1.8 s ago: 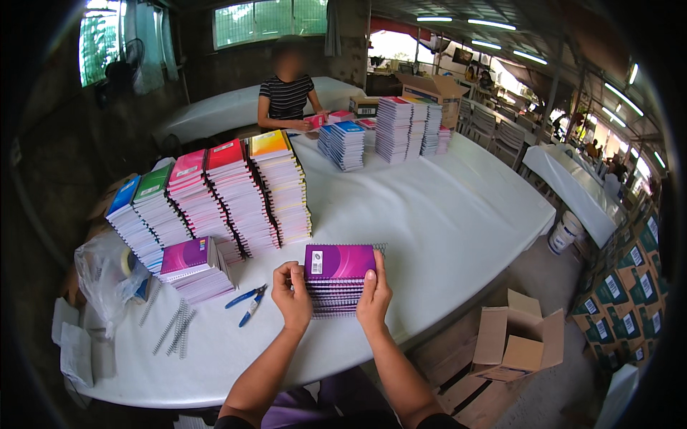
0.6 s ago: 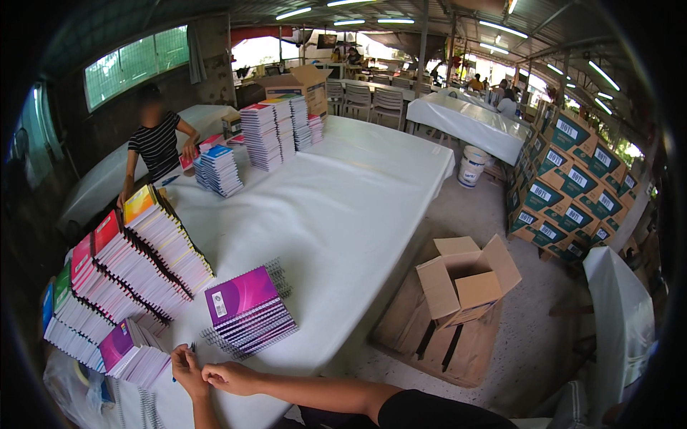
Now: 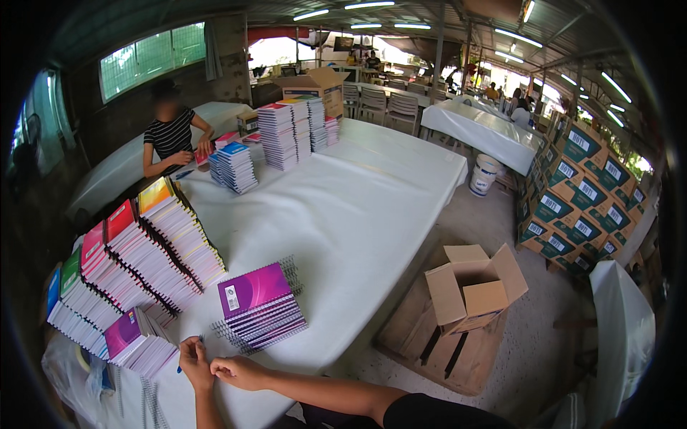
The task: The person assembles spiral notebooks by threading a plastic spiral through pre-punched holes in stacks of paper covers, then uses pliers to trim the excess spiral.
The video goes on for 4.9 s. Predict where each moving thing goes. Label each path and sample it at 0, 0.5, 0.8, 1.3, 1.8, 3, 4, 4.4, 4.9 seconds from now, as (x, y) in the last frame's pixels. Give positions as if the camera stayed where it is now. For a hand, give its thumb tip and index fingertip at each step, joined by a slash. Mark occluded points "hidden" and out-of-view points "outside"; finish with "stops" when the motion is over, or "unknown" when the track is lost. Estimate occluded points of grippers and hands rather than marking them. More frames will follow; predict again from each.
left hand: (197, 343)/(197, 342) (199, 344)/(200, 341) (199, 344)/(200, 341) (200, 343)/(200, 342) (199, 343)/(200, 341) (200, 343)/(201, 342) (201, 343)/(200, 341) (200, 343)/(201, 342) (164, 340)/(151, 331)

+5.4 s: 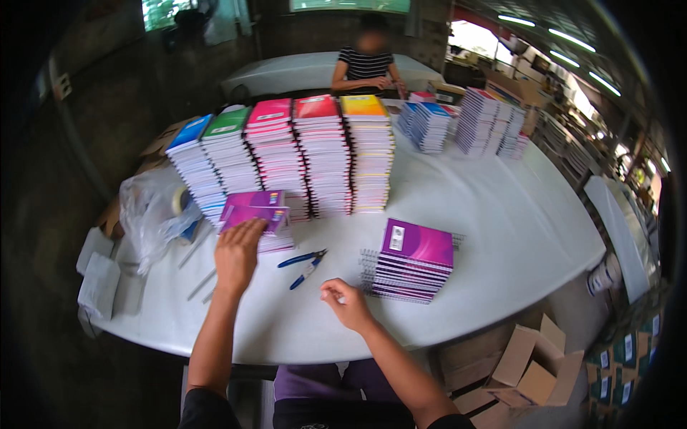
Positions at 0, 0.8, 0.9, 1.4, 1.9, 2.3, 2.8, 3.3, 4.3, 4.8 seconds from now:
purple notebook: (255, 219) (330, 306) (331, 305) (333, 309) (337, 306) (338, 306) (336, 309) (329, 318) (318, 346) (316, 350)
spiral binding coil: hidden hidden hidden (229, 265) (297, 297) (297, 297) (287, 293) (264, 303) (272, 325) (268, 314)
left hand: (256, 236)/(261, 223) (306, 311)/(309, 294) (310, 312)/(311, 295) (229, 277)/(220, 269) (291, 299)/(290, 302) (292, 296)/(292, 311) (297, 299)/(295, 293) (295, 311)/(293, 300) (295, 376)/(279, 339) (318, 367)/(295, 315)
right hand: (325, 292)/(322, 289) (341, 309)/(340, 298) (341, 308)/(344, 296) (341, 312)/(334, 298) (346, 311)/(340, 296) (346, 310)/(341, 296) (343, 314)/(338, 301) (337, 325)/(329, 311) (323, 353)/(308, 333) (319, 354)/(308, 333)

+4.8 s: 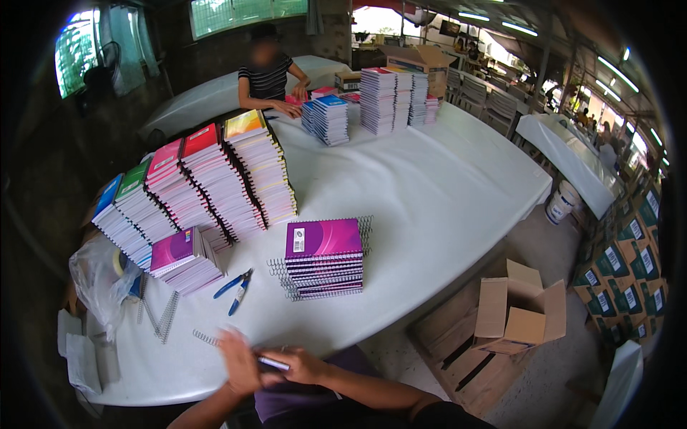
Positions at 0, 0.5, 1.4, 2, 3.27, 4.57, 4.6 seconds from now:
purple notebook: (270, 365) (278, 360) (279, 335) (280, 334) (329, 234) (320, 236) (320, 236)
spiral binding coil: (217, 342) (225, 338) (241, 330) (242, 331) (327, 215) stops
left hand: (282, 380)/(240, 337) (285, 357)/(236, 316) (285, 335)/(285, 325) (288, 339)/(290, 330) (312, 249)/(307, 236) (175, 268)/(164, 247) (171, 273)/(161, 253)
right hand: (276, 367)/(257, 350) (273, 360)/(258, 343) (275, 339)/(275, 336) (276, 340)/(273, 333) (353, 247)/(372, 223) (312, 314)/(319, 298) (296, 318)/(301, 304)

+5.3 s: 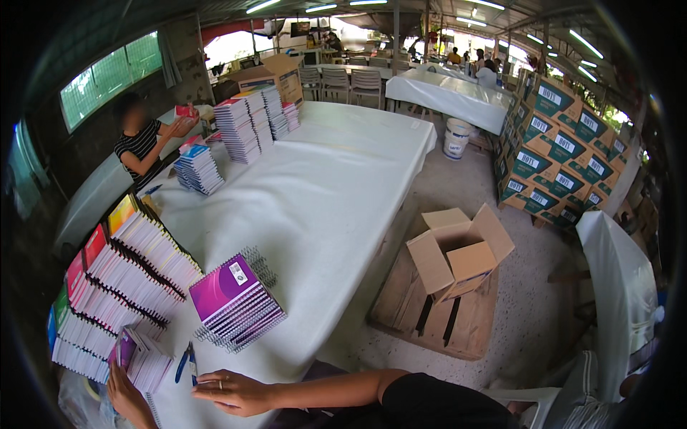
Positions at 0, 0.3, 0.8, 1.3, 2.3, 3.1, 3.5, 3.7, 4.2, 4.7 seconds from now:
purple notebook: (122, 354) (199, 391) (234, 380) (232, 375) (228, 375) (219, 387) (220, 390) (223, 390) (236, 401) (240, 408)
spiral binding coil: hidden hidden hidden (140, 403) (194, 392) (194, 393) (193, 397) (196, 398) (190, 405) (197, 409)
left hand: (120, 371)/(113, 364) (182, 409)/(180, 394) (168, 397)/(152, 388) (140, 403)/(139, 402) (186, 388)/(202, 403) (202, 399)/(197, 388) (198, 398)/(191, 389) (203, 400)/(195, 393) (257, 428)/(213, 414) (239, 421)/(213, 412)
right hand: (217, 402)/(194, 391) (222, 399)/(200, 390) (242, 382)/(229, 379) (236, 375)/(223, 369) (235, 376)/(221, 370) (232, 385)/(214, 380) (233, 389)/(214, 385) (234, 389)/(215, 384) (245, 404)/(222, 398) (252, 408)/(222, 405)

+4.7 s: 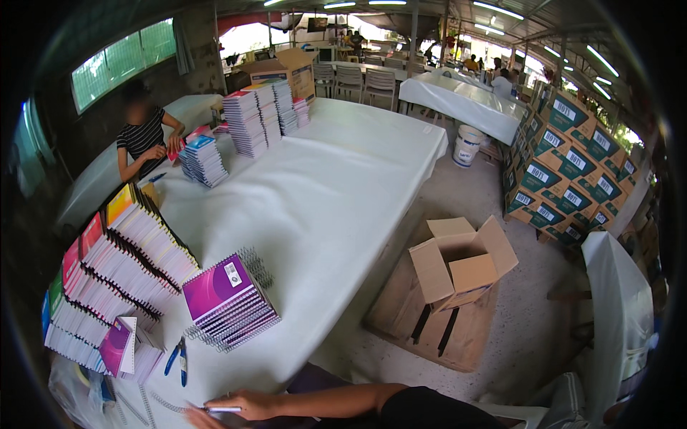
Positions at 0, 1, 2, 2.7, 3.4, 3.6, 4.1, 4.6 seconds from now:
purple notebook: (222, 410) (216, 411) (219, 392) (217, 393) (210, 283) (212, 284) (205, 289) (205, 289)
spiral binding coil: (179, 408) (191, 414) (183, 409) (190, 416) (215, 302) (217, 302) (209, 308) (209, 308)
left hand: (222, 421)/(196, 411) (248, 410)/(225, 390) (218, 394)/(208, 382) (219, 396)/(214, 389) (191, 313)/(180, 309) (187, 311)/(188, 313) outside (208, 400)/(191, 382)
right hand: (234, 410)/(203, 405) (241, 410)/(225, 402) (225, 400)/(218, 395) (221, 402)/(222, 399) (259, 279)/(245, 264) (248, 282)/(243, 264) (282, 294)/(284, 273) (285, 295)/(294, 272)

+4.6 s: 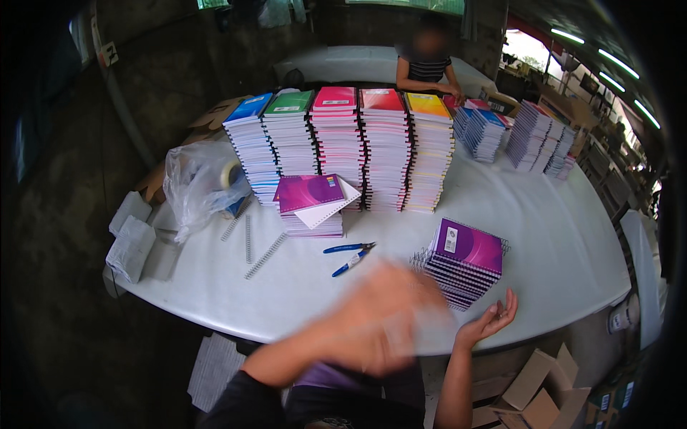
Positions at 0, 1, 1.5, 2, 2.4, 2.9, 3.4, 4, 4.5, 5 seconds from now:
purple notebook: (311, 193) (362, 293) (372, 304) (369, 304) (379, 301) (373, 305) (352, 298) (347, 299) (343, 306) (330, 323)
spiral binding coil: (265, 256) (265, 256) (265, 256) (273, 243) (340, 291) (331, 279) (341, 284) (342, 287) (330, 293) (323, 304)
left hand: (410, 329)/(433, 309) (364, 296)/(366, 292) (354, 308)/(356, 290) (271, 248)/(266, 239) (334, 293)/(331, 298) (338, 283)/(338, 275) (332, 296)/(334, 282) (333, 286)/(338, 274) (321, 298)/(332, 273) (322, 344)/(316, 318)
right hand: (497, 305)/(515, 296) (361, 319)/(360, 305) (379, 314)/(382, 301) (375, 312)/(372, 300) (386, 308)/(384, 292) (382, 311)/(377, 296) (364, 308)/(360, 294) (367, 313)/(361, 294) (364, 319)/(356, 301) (352, 342)/(337, 317)

